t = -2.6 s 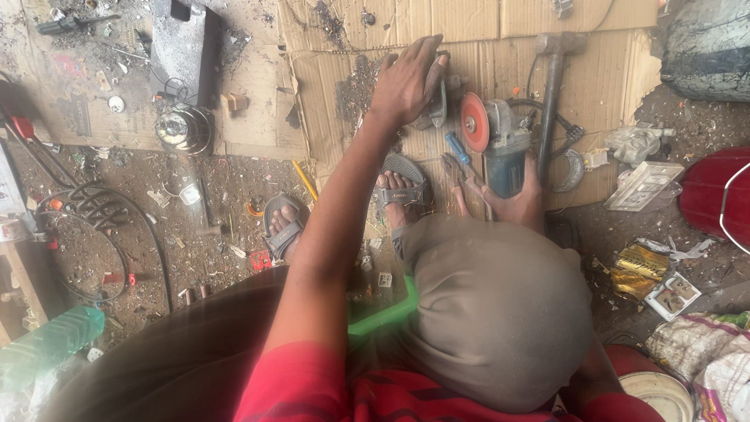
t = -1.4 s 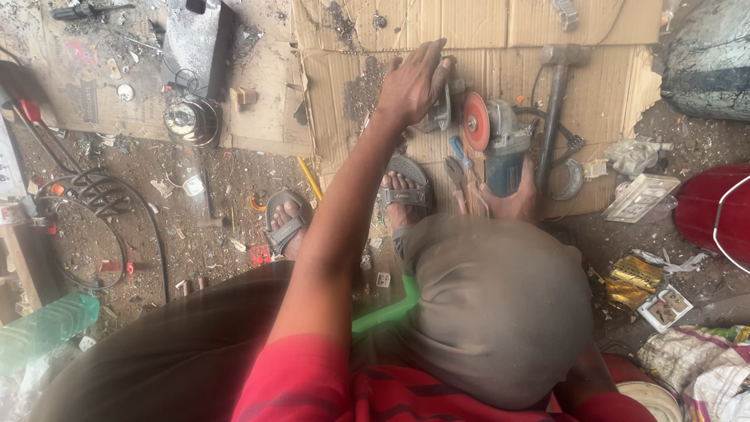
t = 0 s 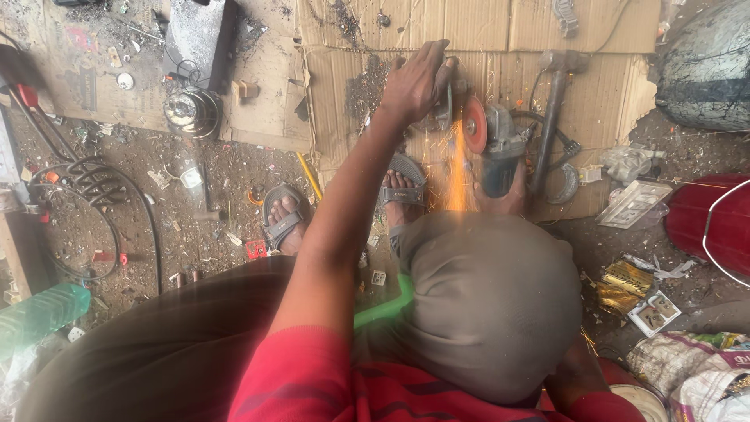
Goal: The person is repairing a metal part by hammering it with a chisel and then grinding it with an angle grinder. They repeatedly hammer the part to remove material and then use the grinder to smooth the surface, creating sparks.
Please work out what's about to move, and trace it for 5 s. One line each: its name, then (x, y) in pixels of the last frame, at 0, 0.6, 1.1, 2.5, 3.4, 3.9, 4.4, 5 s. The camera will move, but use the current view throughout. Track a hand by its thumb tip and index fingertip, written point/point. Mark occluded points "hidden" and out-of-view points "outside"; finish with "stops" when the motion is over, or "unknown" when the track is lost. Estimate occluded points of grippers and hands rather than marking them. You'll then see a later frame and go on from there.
angle grinder with red disc: (498, 144) (499, 146) (496, 143) (537, 148) (549, 166) (527, 143) (501, 142) (494, 138)
round metal flange part: (444, 100) (446, 98) (437, 97) (438, 59) (436, 47) (439, 72) (436, 79) (432, 77)
left hand: (449, 64)/(440, 42) (451, 63)/(441, 42) (446, 58)/(438, 35) (405, 64)/(404, 70) (427, 45)/(419, 44) (433, 46)/(423, 43) (420, 50)/(415, 43) (416, 49)/(410, 47)
right hand: (479, 185)/(520, 150) (477, 187)/(517, 153) (480, 188)/(518, 156) (508, 188)/(543, 151) (519, 205)/(561, 176) (507, 185)/(541, 152) (485, 178)/(527, 133) (486, 177)/(519, 133)

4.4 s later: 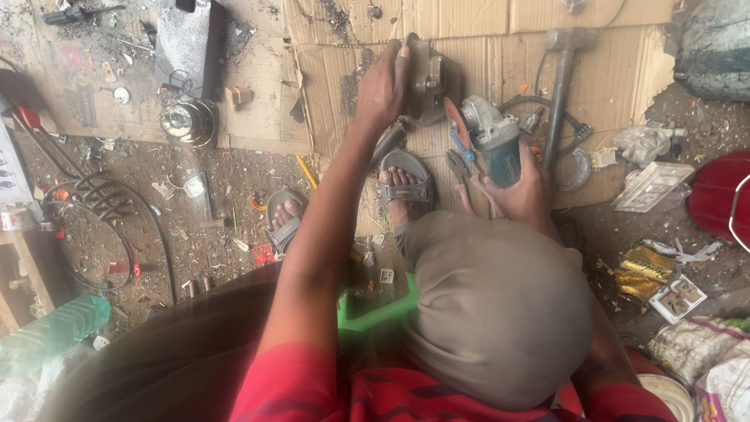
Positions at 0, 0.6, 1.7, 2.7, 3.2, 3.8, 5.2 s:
angle grinder with red disc: (492, 141) (485, 136) (507, 143) (512, 129) (496, 125) (496, 123) (495, 115)
round metal flange part: (422, 80) (417, 78) (406, 91) (424, 106) stops
left hand: (403, 52)/(398, 44) (399, 52)/(394, 48) (373, 71)/(379, 67) (408, 132)/(400, 125) (430, 149)/(375, 91) stops
right hand: (478, 179)/(518, 130) (479, 176)/(511, 130) (489, 185)/(523, 146) (492, 171)/(522, 129) (482, 169)/(509, 125) (481, 168)/(515, 125) (482, 165)/(522, 120)

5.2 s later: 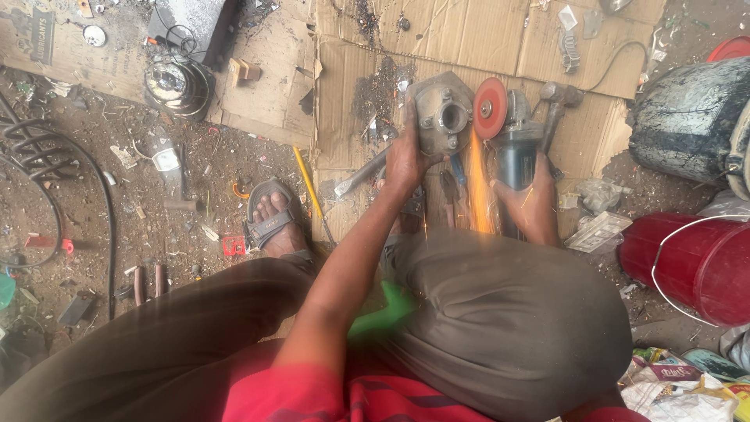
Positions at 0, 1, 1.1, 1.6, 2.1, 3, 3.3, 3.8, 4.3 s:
angle grinder with red disc: (514, 141) (513, 137) (514, 137) (520, 153) (567, 196) (614, 198) (604, 196) (600, 197) (597, 160)
round metal flange part: (444, 118) (444, 118) (445, 118) (442, 117) (428, 111) (412, 111) (424, 95) (436, 98) (433, 105)
left hand: (447, 159)/(405, 98) (447, 157)/(402, 98) (446, 157)/(402, 98) (443, 155)/(402, 96) (437, 152)/(407, 80) (436, 148)/(409, 83) (431, 122)/(432, 68) (431, 115)/(450, 61) (519, 243)/(543, 231)
right hand: (495, 184)/(535, 150) (495, 179)/(530, 139) (496, 179)/(528, 143) (500, 193)/(525, 162) (536, 232)/(555, 208) (577, 224)/(586, 202) (570, 222)/(580, 199) (565, 225)/(576, 202) (569, 183)/(558, 172)

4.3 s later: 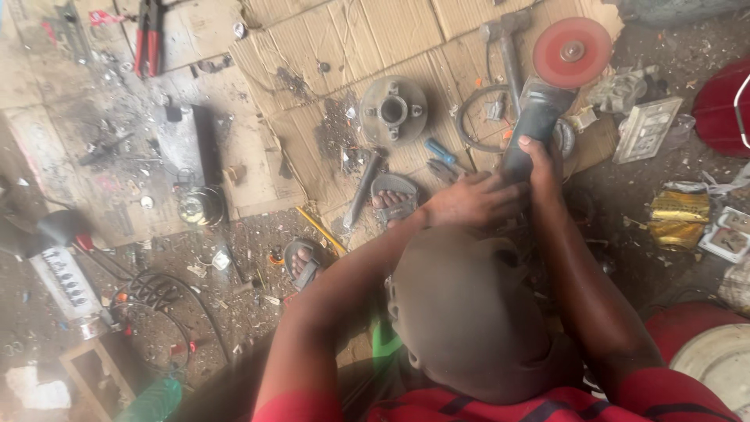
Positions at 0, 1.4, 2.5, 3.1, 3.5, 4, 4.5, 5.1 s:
angle grinder with red disc: (547, 100) (679, 241) stops
round metal flange part: (393, 110) (393, 110) (393, 110) (434, 122) (449, 125) (458, 127) (462, 124) (467, 124)
blue-handled screwdriver: (446, 156) (446, 156) (446, 156) (519, 128) (596, 82) (574, 105) (566, 121) (549, 115)
left hand: (499, 226)/(519, 203) (251, 278)/(247, 258) (296, 260)/(285, 245) (433, 172)/(397, 93) (436, 168)/(400, 97) (442, 163)/(409, 103) (443, 164)/(412, 110) (450, 156)/(418, 114)
right hand: (527, 140)/(520, 129) (645, 259)/(664, 251) (554, 206)/(559, 192) (503, 130)/(508, 119) (624, 71)/(573, 88) (613, 103)/(557, 107) (597, 124)/(547, 116) (557, 96)/(533, 116)

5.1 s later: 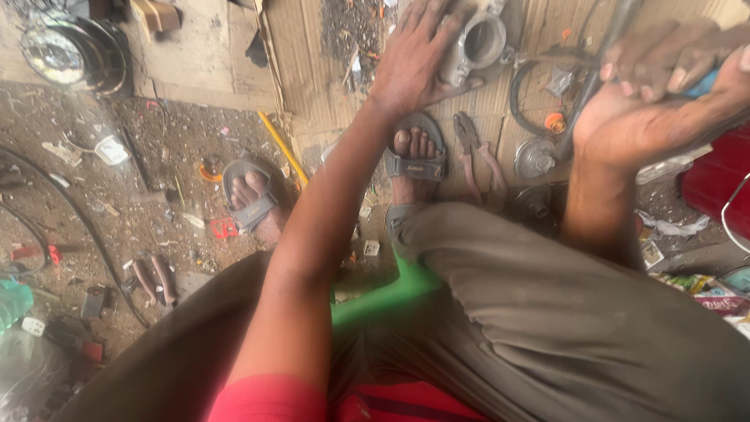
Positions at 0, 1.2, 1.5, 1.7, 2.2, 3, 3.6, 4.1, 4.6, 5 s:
round metal flange part: (480, 39) (470, 37) (464, 34) (464, 29) (467, 31) (479, 87) (530, 141) (508, 131) (499, 119) (490, 72)
blue-handled screwdriver: (668, 82) (625, 97) (655, 67) (675, 48) (672, 129) (477, 121) stops
left hand: (481, 83)/(466, 4) (472, 75)/(453, 16) (469, 67)/(448, 3) (471, 76)/outside (477, 79)/outside (372, 94)/(468, 35) (372, 139)/(558, 68) (367, 88)/(529, 72) (400, 61)/(510, 59) (405, 59)/(460, 34)
right hand: (742, 66)/(673, 80) (713, 70)/(651, 73) (726, 51)/(670, 49) (735, 39)/(678, 33) outside/(679, 132) (549, 172)/(619, 106) (650, 257)/(684, 276) (583, 228)/(625, 213) (562, 169)/(593, 168) (544, 116)/(563, 114)

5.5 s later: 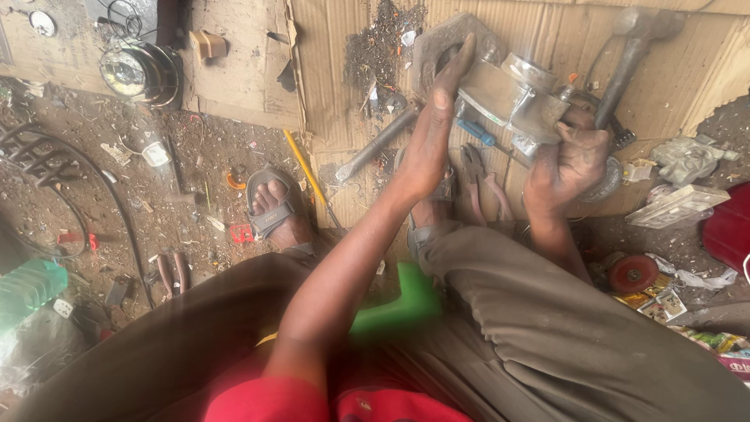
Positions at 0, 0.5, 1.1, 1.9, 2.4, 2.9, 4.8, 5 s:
round metal flange part: (516, 100) (495, 79) (477, 78) (465, 69) stops
steel chisel: (376, 145) (376, 145) (376, 145) (388, 140) (377, 133) (326, 114) hidden hidden
metal-handled hammer: (622, 73) (622, 73) (622, 73) (622, 73) (622, 73) (622, 73) (607, 74) (628, 88)
left hand: (441, 101)/(461, 48) (441, 116)/(396, 43) (374, 76)/(373, 61) (380, 131)/(371, 117) (362, 147)/(359, 132) (355, 127)/(322, 104) unknown
right hand: (552, 135)/(568, 134) (515, 116)/(516, 124) (462, 132)/(472, 129) (498, 216)/(519, 200) (514, 222)/(534, 204) (526, 227)/(546, 210) (592, 108)/(601, 115) (607, 121)/(601, 128)

